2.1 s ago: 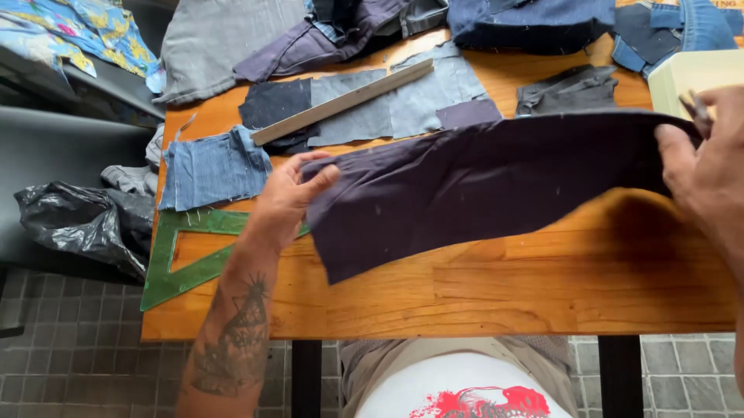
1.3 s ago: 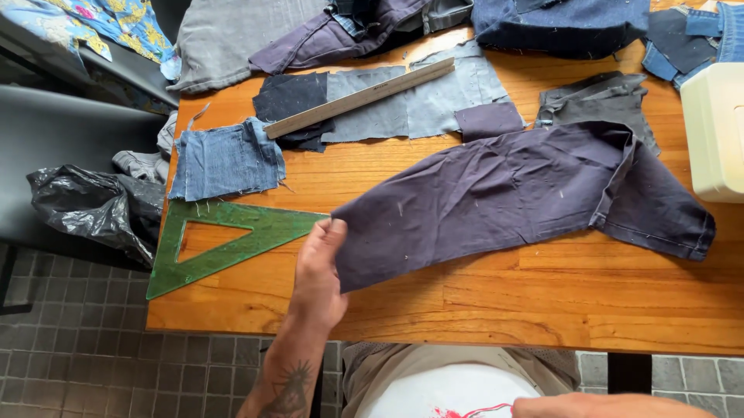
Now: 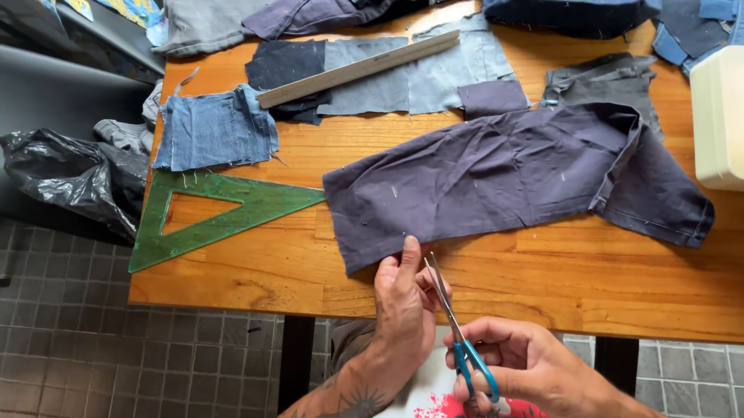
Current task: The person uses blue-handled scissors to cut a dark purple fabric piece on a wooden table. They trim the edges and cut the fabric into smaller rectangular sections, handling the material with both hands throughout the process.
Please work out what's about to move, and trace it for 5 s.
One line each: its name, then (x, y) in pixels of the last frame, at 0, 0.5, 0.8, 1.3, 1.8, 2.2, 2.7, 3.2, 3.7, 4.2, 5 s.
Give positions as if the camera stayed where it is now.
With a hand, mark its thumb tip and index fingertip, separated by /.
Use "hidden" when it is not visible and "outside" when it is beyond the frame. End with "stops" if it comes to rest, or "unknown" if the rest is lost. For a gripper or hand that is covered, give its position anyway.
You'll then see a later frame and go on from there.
blue-handled scissors: (458, 337) (439, 312) (433, 302) (425, 287) (420, 287) (420, 283) (418, 268) (417, 251) (411, 238) (435, 259) (433, 282)
long dark purple fabric strip: (517, 176) (512, 173) (506, 173) (497, 178) (495, 178) (496, 181) (496, 185) (492, 183) (492, 181) (496, 182) (506, 187)
left hand: (410, 238)/(412, 261) (401, 239)/(412, 258) (400, 246)/(417, 270) (400, 255)/(423, 278) (400, 262)/(413, 300) (402, 269)/(430, 299) (407, 272)/(418, 294) (409, 273)/(441, 286) (409, 275)/(439, 292) (397, 330)/(394, 332) (384, 219)/(382, 179)
right hand: (470, 375)/(446, 348) (455, 348)/(431, 330) (443, 340)/(424, 322) (432, 321)/(416, 303) (431, 322)/(413, 302) (430, 316)/(413, 302) (426, 299)/(411, 287) (428, 280)/(412, 264) (425, 264)/(408, 251) (452, 295)/(432, 269) (448, 325)/(428, 290)

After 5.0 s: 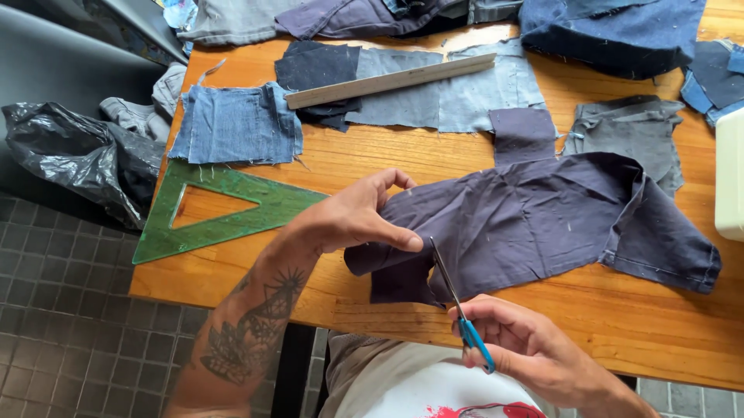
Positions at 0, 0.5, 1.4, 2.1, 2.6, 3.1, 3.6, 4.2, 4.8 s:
blue-handled scissors: (459, 311) (446, 299) (444, 296) (441, 288) (439, 283) (438, 274) (436, 266) (441, 255) (442, 247)
long dark purple fabric strip: (541, 224) (535, 226) (538, 223) (541, 222) (543, 223) (542, 222) (540, 223) (544, 224) (564, 231)
left hand: (418, 243)/(414, 201) (418, 249)/(422, 191) (416, 243)/(415, 180) (415, 249)/(418, 167) (417, 256)/(426, 173) (419, 264)/(434, 186) (419, 276)/(440, 194) (420, 281)/(448, 171) (424, 273)/(453, 228)
right hand: (473, 357)/(453, 319) (461, 343)/(439, 306) (456, 340)/(436, 304) (448, 333)/(431, 294) (447, 325)/(427, 286) (448, 315)/(428, 278) (449, 307)/(429, 270) (451, 298)/(434, 263) (453, 288)/(436, 248)

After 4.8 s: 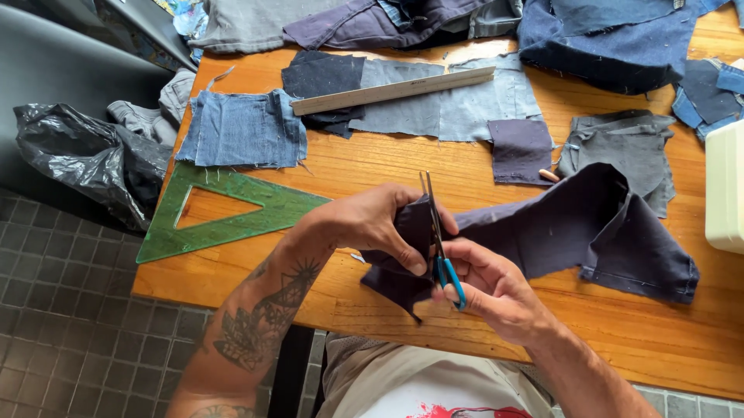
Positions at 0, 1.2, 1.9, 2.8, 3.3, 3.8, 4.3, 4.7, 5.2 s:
blue-handled scissors: (441, 250) (600, 233) (474, 328) (469, 331) (463, 313) (463, 307) (463, 309) (470, 297) (473, 283)
long dark purple fabric strip: (558, 236) (563, 227) (563, 227) (564, 227) (562, 221) (558, 220) (557, 222) (554, 224) (547, 227)
dark purple fabric rectangle: (395, 258) (352, 191) stops
left hand: (422, 274)/(451, 232) (432, 230)/(436, 189) (455, 298)/(440, 255) (451, 254)/(469, 282) (451, 259)/(455, 288) (450, 262)/(445, 302) (450, 264)/(446, 303) (458, 270)/(481, 314) (456, 277)/(472, 306)
right hand: (450, 290)/(435, 251) (581, 271)/(589, 239) (484, 364)/(458, 339) (480, 370)/(451, 345) (471, 352)/(447, 329) (470, 346)/(448, 320) (467, 347)/(450, 317) (478, 335)/(457, 305) (480, 322)/(462, 293)

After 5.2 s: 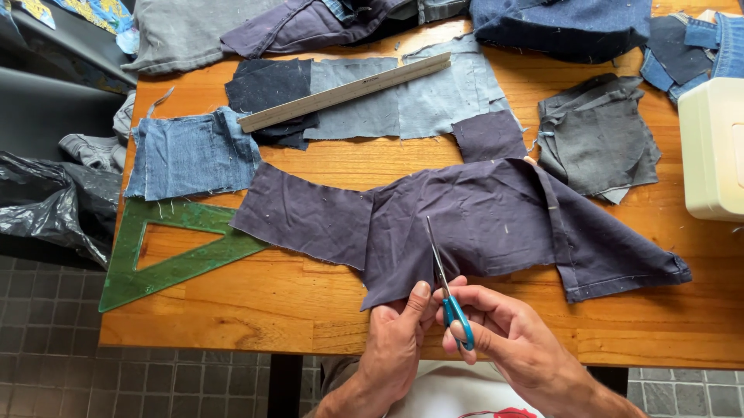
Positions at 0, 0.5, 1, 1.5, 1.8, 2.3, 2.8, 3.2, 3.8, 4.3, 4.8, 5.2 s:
blue-handled scissors: (446, 288) (444, 268) (442, 248) (446, 231) (445, 247) (454, 303) (455, 301) (453, 297) (456, 296) (459, 294) (461, 281) (461, 270)
long dark purple fabric strip: (508, 228) (505, 230) (507, 230) (514, 228) (511, 230) (513, 248) (511, 247) (507, 245) (510, 246) (513, 246) stops
left hand: (428, 284)/(448, 312) (429, 293)/(451, 310) (432, 296)/(455, 295) (435, 299)/(445, 266) (440, 312)/(466, 307) (434, 235)/(416, 222) (427, 244)/(405, 210) (422, 236)/(395, 200) (440, 254)/(441, 199) (448, 262)/(461, 234) (455, 271)/(465, 244) (452, 273)/(466, 244)
right hand: (456, 330)/(438, 298) (452, 307)/(435, 280) (452, 284)/(434, 258) (455, 268)/(435, 243) (455, 293)/(439, 255) (465, 350)/(445, 307) (469, 352)/(442, 305) (469, 346)/(442, 301) (472, 346)/(442, 299) (477, 345)/(446, 297) (481, 335)/(452, 289) (474, 317)/(452, 279)

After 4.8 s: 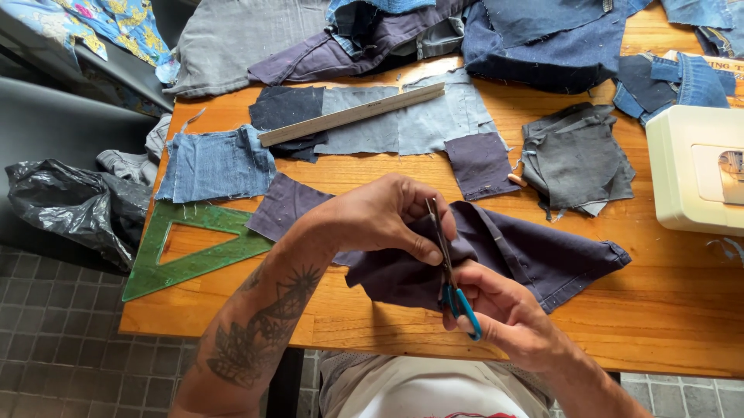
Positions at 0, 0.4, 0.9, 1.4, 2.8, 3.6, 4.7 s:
blue-handled scissors: (449, 274) (449, 265) (493, 272) (573, 251) (571, 242) (505, 355) (466, 314)
long dark purple fabric strip: (500, 253) (502, 253) (505, 244) (484, 233) (517, 235) (517, 235) (513, 231)
left hand: (441, 261)/(451, 239) (440, 264)/(454, 241) (407, 232)/(408, 218) (424, 201)/(394, 155) (415, 225)/(409, 222) (455, 275)/(445, 285) (449, 267)/(456, 291)
right hand: (464, 321)/(442, 283) (460, 306)/(442, 275) (491, 305)/(479, 261) (548, 291)/(560, 251) (566, 273)/(582, 238) (522, 401)/(488, 364) (472, 345)/(447, 328)

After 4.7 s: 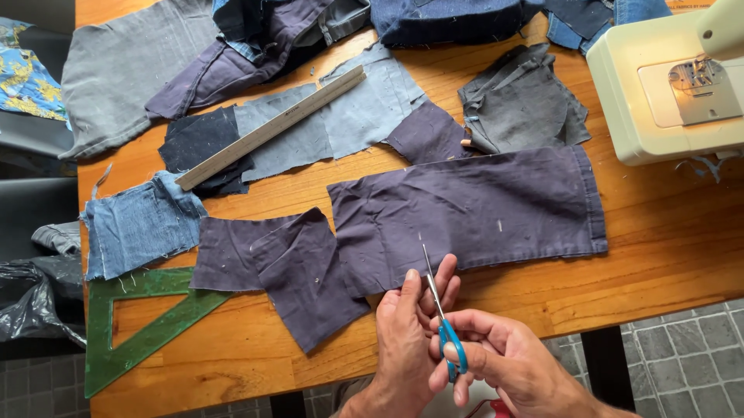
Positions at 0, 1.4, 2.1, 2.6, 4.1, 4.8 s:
blue-handled scissors: (442, 316) (445, 298) (442, 286) (442, 274) (434, 247) (433, 236)
long dark purple fabric strip: (467, 216) (470, 220) (467, 230) (471, 233) (476, 235) (481, 228)
left hand: (413, 270)/(427, 293) (423, 283)/(455, 317) (426, 293)/(451, 328) (426, 304)/(427, 349) (428, 317)/(455, 303) (427, 314)/(449, 292)
right hand: (452, 353)/(427, 333) (451, 332)/(426, 317) (451, 317)/(432, 305) (450, 306)/(431, 289) (445, 279)/(428, 260) (442, 268)/(427, 251)

